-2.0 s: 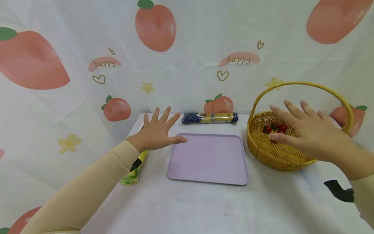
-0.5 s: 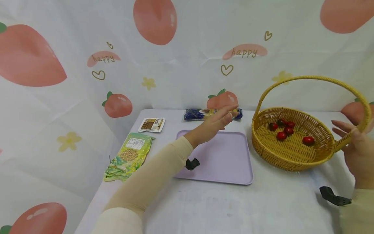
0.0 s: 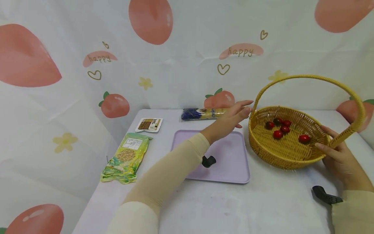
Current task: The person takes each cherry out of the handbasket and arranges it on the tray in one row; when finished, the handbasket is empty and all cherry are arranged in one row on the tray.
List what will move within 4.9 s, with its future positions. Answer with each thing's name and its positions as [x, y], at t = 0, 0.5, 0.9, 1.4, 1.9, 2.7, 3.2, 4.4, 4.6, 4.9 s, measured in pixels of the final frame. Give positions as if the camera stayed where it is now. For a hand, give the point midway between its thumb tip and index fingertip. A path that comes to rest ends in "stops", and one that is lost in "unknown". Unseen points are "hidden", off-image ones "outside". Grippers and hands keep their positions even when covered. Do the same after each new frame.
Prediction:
yellow wicker handbasket: [288, 139] [288, 139] [288, 139] [288, 138] [287, 138] [286, 138] [287, 138] [291, 151] stops
red cherry: [278, 135] [278, 135] [278, 135] [278, 135] [278, 135] [278, 122] [278, 114] [194, 123] [183, 124] [177, 131]
left hand: [251, 104] [276, 100] [281, 98] [285, 102] [291, 115] [291, 126] [283, 114] [197, 123] [184, 125] [177, 131]
right hand: [319, 135] [321, 135] [321, 135] [320, 136] [320, 136] [321, 135] [320, 135] [325, 149] stops

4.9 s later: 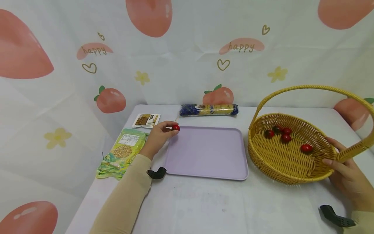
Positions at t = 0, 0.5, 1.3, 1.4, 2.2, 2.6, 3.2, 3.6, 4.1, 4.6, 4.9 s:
red cherry: [175, 128] [175, 132] [175, 136] [174, 137] [190, 133] [228, 132] [238, 141] [239, 144] [241, 147] stops
left hand: [176, 128] [175, 132] [175, 138] [174, 139] [192, 137] [229, 136] [240, 146] [241, 148] [242, 135] [262, 123] [284, 117]

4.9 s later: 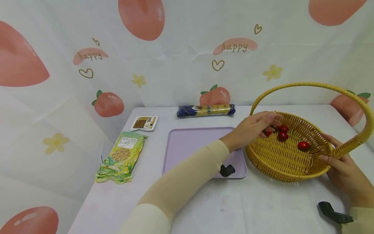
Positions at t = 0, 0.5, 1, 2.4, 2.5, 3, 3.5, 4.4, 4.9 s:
red cherry: [266, 133] [266, 133] [266, 133] [278, 131] [279, 130] [283, 129] [264, 128] [222, 135] [225, 145]
left hand: [278, 115] [288, 104] [279, 109] [282, 136] [285, 135] [288, 132] [269, 131] [226, 136] [227, 146]

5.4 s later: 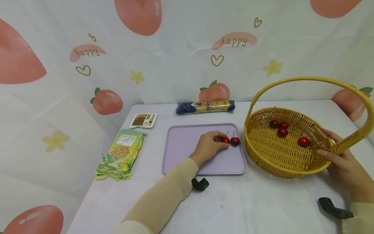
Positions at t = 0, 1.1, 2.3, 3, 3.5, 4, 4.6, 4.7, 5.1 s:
left hand: [228, 142] [224, 129] [275, 107] [298, 93] [301, 90] [298, 101] [294, 126] [293, 131] [290, 140]

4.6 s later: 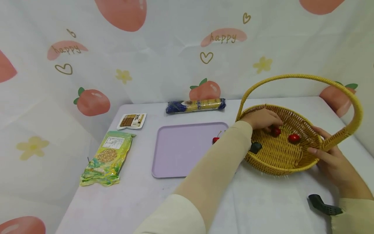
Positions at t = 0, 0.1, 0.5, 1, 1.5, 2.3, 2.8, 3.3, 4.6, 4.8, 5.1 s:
red cherry: [275, 131] [275, 133] [277, 135] [281, 130] [292, 119] [261, 123] [224, 128] [206, 132] [208, 141] stops
left hand: [284, 124] [283, 129] [280, 138] [285, 133] [299, 124] [266, 126] [228, 130] [210, 132] [211, 141] stops

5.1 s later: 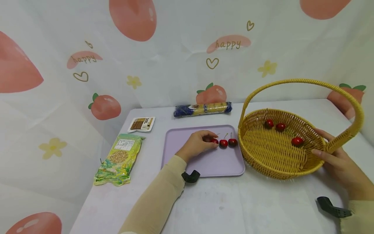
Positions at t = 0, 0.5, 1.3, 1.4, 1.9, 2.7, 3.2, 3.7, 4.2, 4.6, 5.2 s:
red cherry: [297, 142] [297, 142] [297, 142] [297, 142] [297, 142] [297, 142] [296, 144] [290, 141] [284, 137] [277, 133] [222, 124]
left hand: [217, 141] [216, 129] [290, 120] [294, 116] [310, 100] [305, 123] [302, 143] unknown

